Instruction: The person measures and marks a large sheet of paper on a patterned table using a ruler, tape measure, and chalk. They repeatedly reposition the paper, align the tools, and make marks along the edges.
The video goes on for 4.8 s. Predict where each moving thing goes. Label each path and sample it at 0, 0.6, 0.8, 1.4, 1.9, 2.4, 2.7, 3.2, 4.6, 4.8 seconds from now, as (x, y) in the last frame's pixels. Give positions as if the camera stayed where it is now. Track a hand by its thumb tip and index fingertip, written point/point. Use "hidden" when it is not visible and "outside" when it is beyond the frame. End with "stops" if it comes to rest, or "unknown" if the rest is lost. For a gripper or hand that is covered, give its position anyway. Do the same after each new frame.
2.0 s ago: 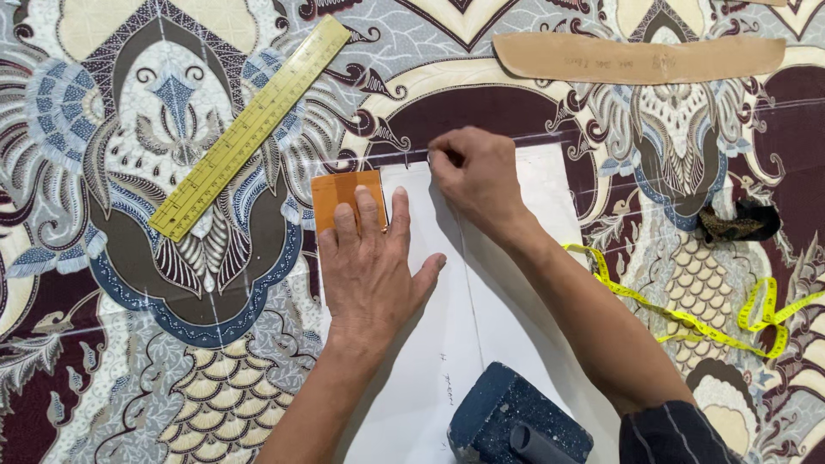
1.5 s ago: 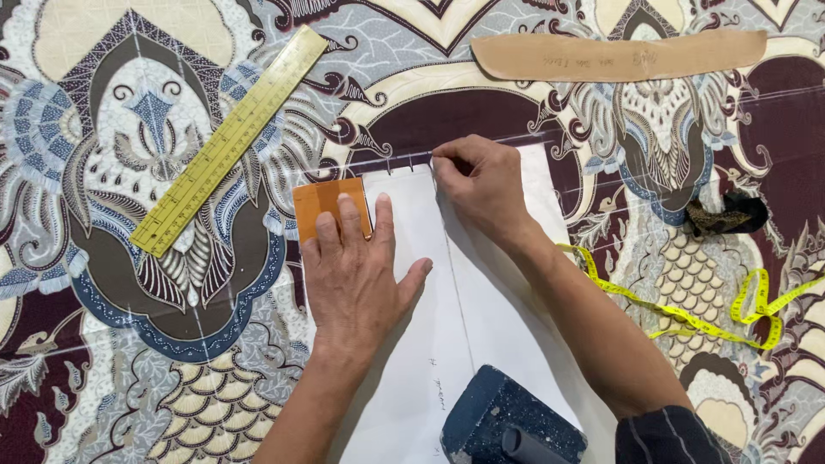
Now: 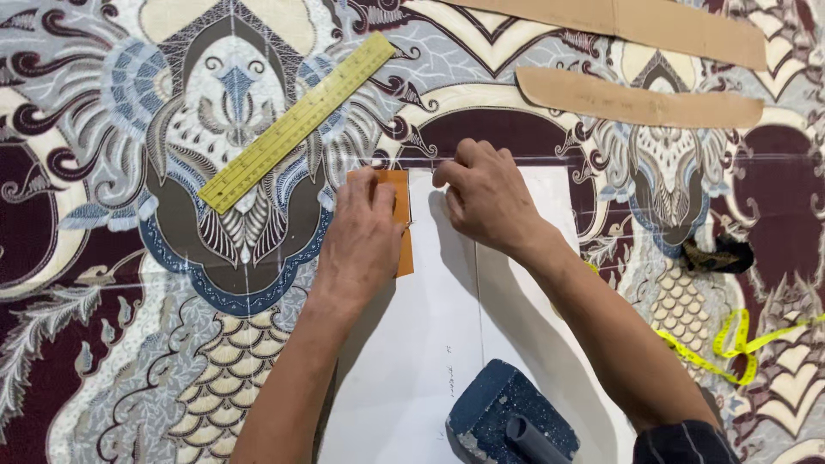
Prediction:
white paper pattern with orange tape patch: (464, 322) (460, 336) (454, 346) (437, 344) (435, 340) (446, 379) (462, 423) hidden outside outside
blue pattern weight with handle: (512, 419) (512, 419) (512, 419) (512, 419) (512, 419) (450, 419) (472, 422) (569, 455) outside outside
small white tailor's chalk: hidden (419, 195) (409, 188) (388, 211) (384, 148) hidden hidden hidden hidden hidden
left hand: (403, 228)/(388, 190) (393, 234)/(392, 226) (389, 271)/(389, 256) (381, 268)/(383, 258) (381, 265)/(383, 252) (386, 289)/(364, 251) (322, 441)/(292, 422) unknown
right hand: (455, 189)/(445, 188) (423, 185)/(417, 178) (407, 193)/(404, 185) (390, 203)/(389, 200) (384, 142)/(385, 136) (459, 454)/(490, 411) outside/(517, 428) outside/(599, 454) (636, 304)/(635, 305) (719, 322)/(714, 323)

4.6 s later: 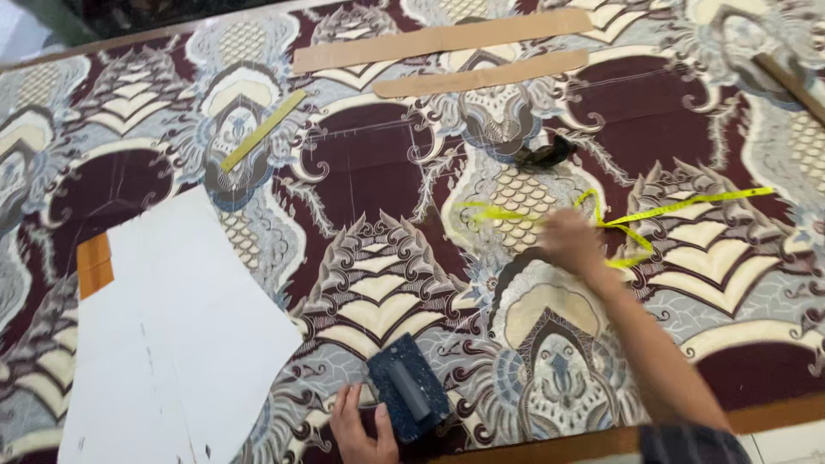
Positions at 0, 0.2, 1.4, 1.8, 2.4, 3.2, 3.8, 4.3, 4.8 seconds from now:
white paper pattern with orange tape patch: (168, 335) (168, 335) (171, 343) (172, 315) (394, 255) (586, 160) (646, 143) (747, 187) (758, 189)
blue pattern weight with handle: (407, 387) (407, 387) (465, 344) (489, 339) (522, 341) stops
yellow tape measure: (606, 219) (651, 236) (647, 236) (647, 236) (643, 262) (658, 288) (654, 278) outside outside
black cloth scrap: (544, 153) (544, 153) (544, 153) (544, 153) (544, 153) (589, 172) outside stops
left hand: (378, 409)/(353, 390) (352, 417)/(320, 401) outside (150, 431)/(95, 424) (445, 307)/(435, 277) (643, 192)/(633, 160) (689, 228)/(690, 198) (756, 289)/(768, 266) (780, 290)/(782, 267)
right hand: (551, 231)/(554, 234) (685, 236)/(692, 244) (455, 376)/(477, 322) (496, 335)/(518, 304) (649, 272)/(660, 242) (588, 181)/(583, 177) (725, 301)/(722, 292) outside outside

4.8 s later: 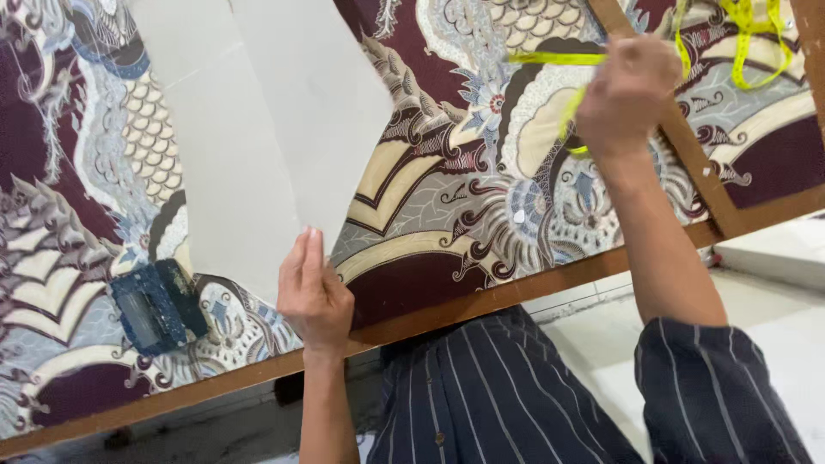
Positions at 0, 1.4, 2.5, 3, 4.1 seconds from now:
white paper pattern with orange tape patch: (264, 129) (273, 166) (274, 154) (273, 100) (349, 111)
yellow tape measure: (683, 58) (726, 34) stops
left hand: (324, 251)/(318, 228) (338, 248)/(310, 232) (345, 249)/(314, 229) (353, 252)/(317, 220) (386, 258)/(334, 212)
right hand: (574, 86)/(575, 65) (293, 264)/(289, 227) (304, 250)/(304, 218) (319, 252)/(308, 216) (482, 152)/(486, 135)

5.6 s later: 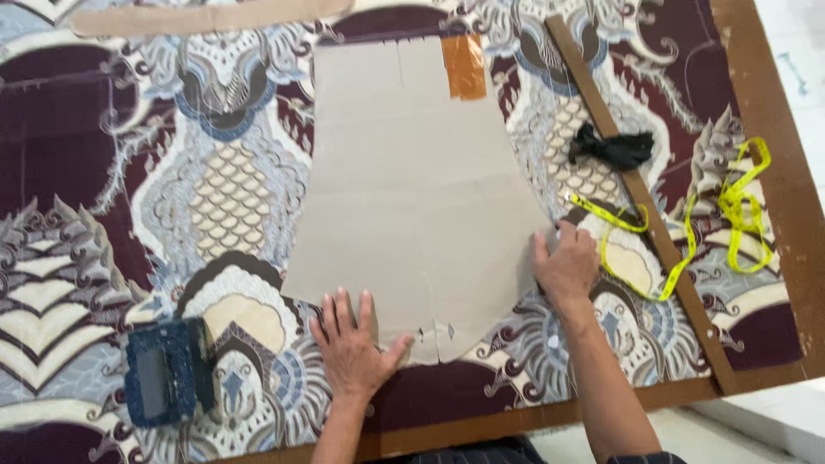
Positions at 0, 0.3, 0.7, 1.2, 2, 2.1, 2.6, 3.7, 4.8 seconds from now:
white paper pattern with orange tape patch: (406, 206) (407, 196) (367, 182) (384, 178) (373, 215) (373, 215) (373, 215) (363, 191) (372, 184)
small white tailor's chalk: hidden (571, 213) (366, 314) (523, 296) (740, 271) (756, 269) hidden hidden hidden
left hand: (409, 334)/(364, 292) (404, 329)/(359, 291) (381, 318)/(351, 293) (380, 317)/(360, 295) (398, 342)/(359, 306) (398, 348)/(358, 309) (400, 350)/(355, 305) (384, 355)/(371, 325) (115, 259)/(76, 239)
right hand: (539, 237)/(558, 226) (540, 213)/(551, 217) (351, 311)/(359, 268) (370, 333)/(373, 282) (723, 272)/(720, 262) (750, 261)/(749, 253) (664, 231)/(668, 224) (424, 247)/(440, 219) (424, 255)/(439, 229)

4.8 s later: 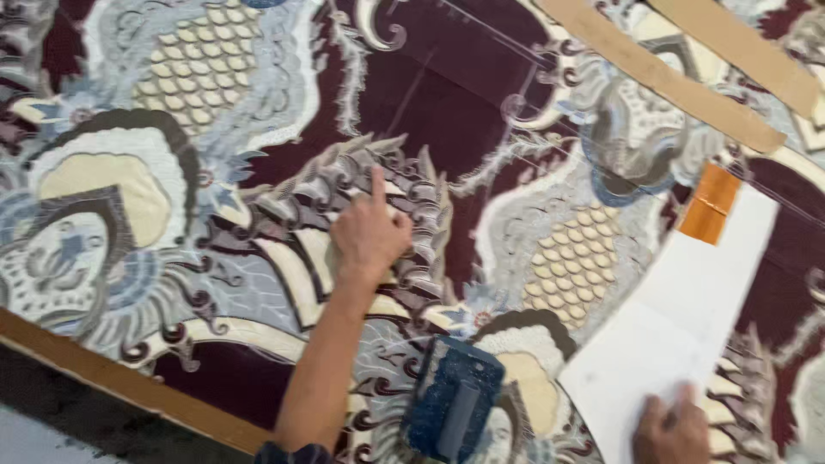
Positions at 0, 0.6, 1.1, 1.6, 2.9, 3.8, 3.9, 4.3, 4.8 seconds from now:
white paper pattern with orange tape patch: (677, 316) (753, 316) (727, 315) (710, 344) (701, 312) (694, 327) (686, 340) (677, 353) (673, 376)
small white tailor's chalk: hidden (733, 431) outside outside outside hidden hidden hidden hidden
left hand: (397, 215)/(371, 166) (634, 453)/(643, 406) outside/(640, 428) outside/(670, 463) outside outside/(577, 429) outside/(570, 431) outside/(575, 446) outside
right hand: (651, 400)/(685, 388) (729, 430)/(750, 407) outside outside outside outside outside outside outside

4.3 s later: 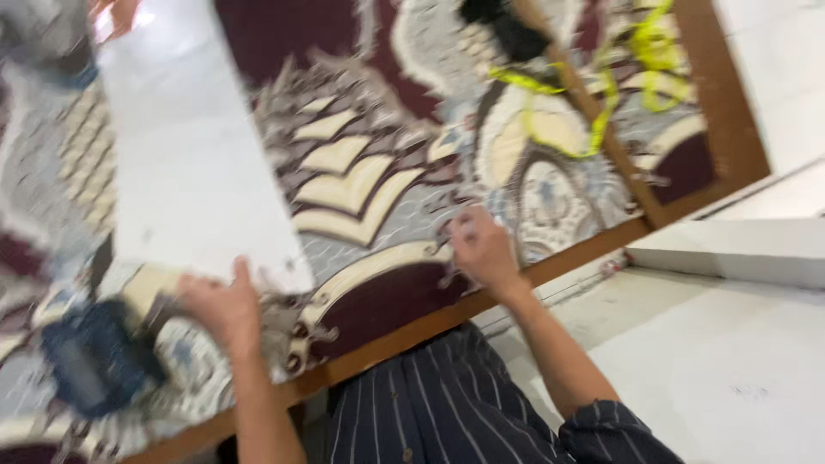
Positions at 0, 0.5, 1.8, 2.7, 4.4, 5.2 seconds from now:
white paper pattern with orange tape patch: (193, 148) (201, 166) (239, 150) (242, 142) (260, 134) (260, 134)
left hand: (248, 257)/(188, 270) (265, 270)/(221, 279) (296, 262)/(248, 244) (297, 261)/(248, 239) (302, 267)/(242, 237) (302, 263)/(234, 231)
right hand: (457, 228)/(460, 225) (513, 211)/(510, 202) (356, 292)/(351, 254) (355, 299)/(347, 259) (370, 277)/(365, 243) (377, 268)/(381, 244)

